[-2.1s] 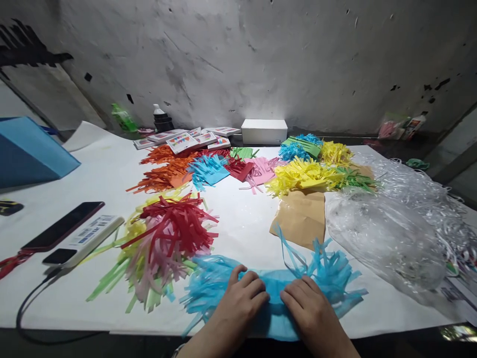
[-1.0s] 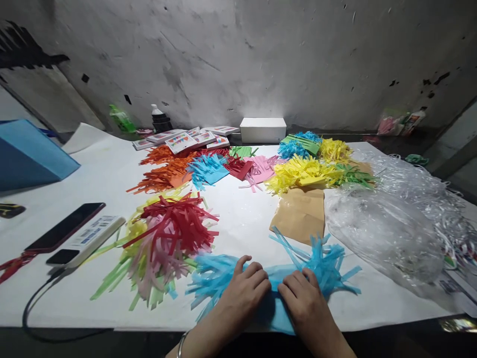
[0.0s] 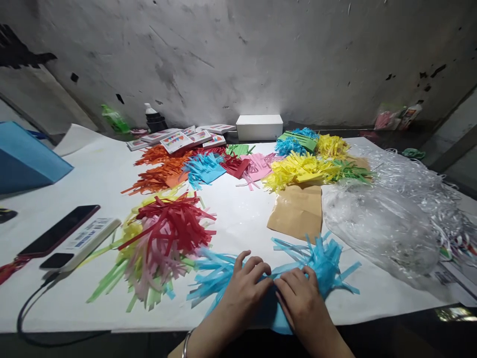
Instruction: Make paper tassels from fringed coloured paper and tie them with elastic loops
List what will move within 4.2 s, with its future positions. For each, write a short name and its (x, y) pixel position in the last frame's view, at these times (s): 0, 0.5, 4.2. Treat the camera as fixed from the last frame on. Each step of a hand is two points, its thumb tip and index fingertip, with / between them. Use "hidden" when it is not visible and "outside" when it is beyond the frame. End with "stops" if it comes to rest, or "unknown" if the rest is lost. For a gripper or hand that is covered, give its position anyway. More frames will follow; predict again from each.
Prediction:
blue fringed paper tassel: (274, 279) (277, 288) (351, 295)
left hand: (271, 281)/(271, 287) (265, 283)/(265, 290) (381, 294)/(365, 289)
right hand: (282, 285)/(276, 292) (295, 288)/(287, 294) (380, 305)/(365, 296)

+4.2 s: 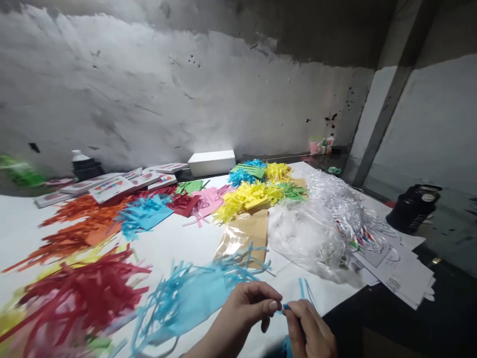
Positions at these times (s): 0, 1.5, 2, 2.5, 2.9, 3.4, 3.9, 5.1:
blue fringed paper tassel: (284, 316) outside outside (158, 329) (95, 280) stops
blue fringed paper tassel: (195, 298) (195, 298) (195, 298) (195, 298) (204, 303) (202, 332) (208, 326) (201, 341)
left hand: (281, 303)/(280, 304) outside outside (59, 325)/(70, 312) (200, 345)/(208, 314) (158, 353)/(180, 326) (188, 341)/(194, 348) (183, 348)/outside
right hand: (291, 316)/(284, 312) outside outside unknown

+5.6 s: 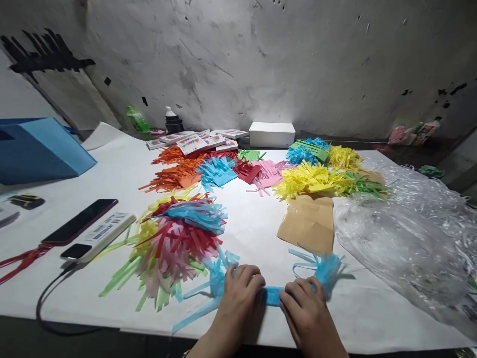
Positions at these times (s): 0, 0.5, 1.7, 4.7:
blue fringed paper tassel: (273, 295) (274, 298) (280, 339) (363, 324)
left hand: (257, 287)/(264, 290) (262, 295)/(269, 301) (269, 333)/(270, 344) (433, 331)/(402, 321)
right hand: (287, 297)/(280, 297) (283, 299)/(279, 309) (297, 339)/(294, 350) (437, 353)/(413, 338)

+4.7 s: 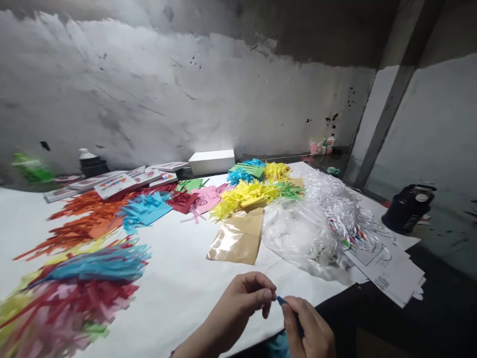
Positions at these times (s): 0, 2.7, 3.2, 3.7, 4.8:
blue fringed paper tassel: (282, 318) (106, 280) stops
stack of orange fringed paper: (81, 230) (76, 231) (77, 226) (56, 212) (164, 304)
left hand: (277, 293)/(273, 296) (100, 228)/(98, 224) (87, 224)/(85, 221) (37, 191)/(49, 193) (159, 288)/(157, 297)

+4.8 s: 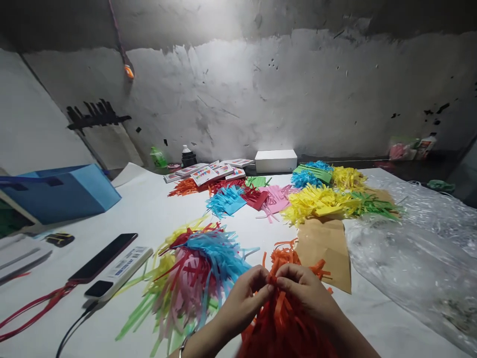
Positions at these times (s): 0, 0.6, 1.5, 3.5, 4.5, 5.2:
stack of orange fringed paper: (282, 303) (287, 313) (281, 316) (192, 210) stops
orange fringed paper sheet: hidden hidden hidden (301, 287) (333, 338) (363, 335)
left hand: (275, 284)/(269, 290) (269, 289)/(267, 295) (266, 282)/(268, 287) (298, 292)/(299, 255) (316, 290)/(309, 289) outside
right hand: (274, 280)/(276, 285) (283, 271)/(280, 282) (284, 277)/(283, 287) unknown

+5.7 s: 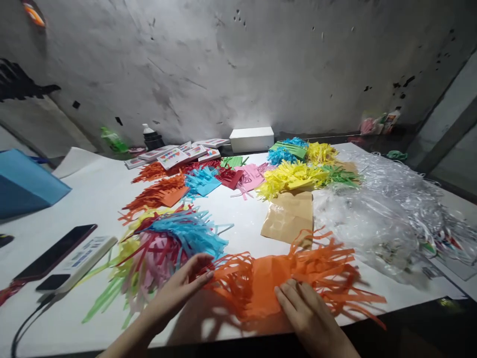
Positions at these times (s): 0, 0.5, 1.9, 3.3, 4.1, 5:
left hand: (215, 273)/(212, 268) (258, 309)/(266, 312) (247, 273)/(252, 282) (248, 279)/(251, 283) (259, 289)/(259, 296) (262, 286)/(264, 293)
right hand: (290, 298)/(275, 289) (290, 304)/(279, 297) (283, 274)/(275, 263) (279, 267)/(282, 276) (281, 287)/(277, 297) (273, 286)/(269, 297)

